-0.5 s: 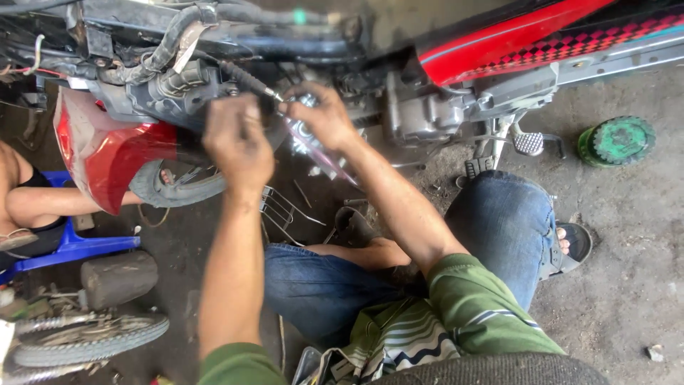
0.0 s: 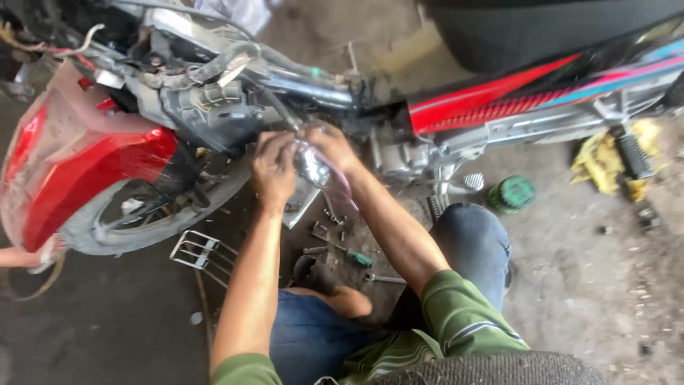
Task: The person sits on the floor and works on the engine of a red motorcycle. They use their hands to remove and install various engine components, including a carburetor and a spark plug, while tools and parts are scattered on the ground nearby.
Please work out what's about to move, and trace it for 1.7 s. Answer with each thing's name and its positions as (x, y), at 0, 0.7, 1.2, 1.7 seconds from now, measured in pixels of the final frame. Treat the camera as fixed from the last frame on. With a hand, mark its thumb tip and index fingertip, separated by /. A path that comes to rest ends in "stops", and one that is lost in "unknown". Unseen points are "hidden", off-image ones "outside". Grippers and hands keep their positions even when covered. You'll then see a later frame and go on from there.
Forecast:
silver carburetor with pink hose: (311, 166) (331, 161) (323, 158) (325, 163)
left hand: (293, 144)/(296, 138) (314, 138)/(311, 137) (304, 134)/(306, 135) (299, 137)/(299, 133)
right hand: (298, 132)/(298, 127) (317, 131)/(316, 127) (315, 133)/(313, 124) (314, 139)/(312, 128)

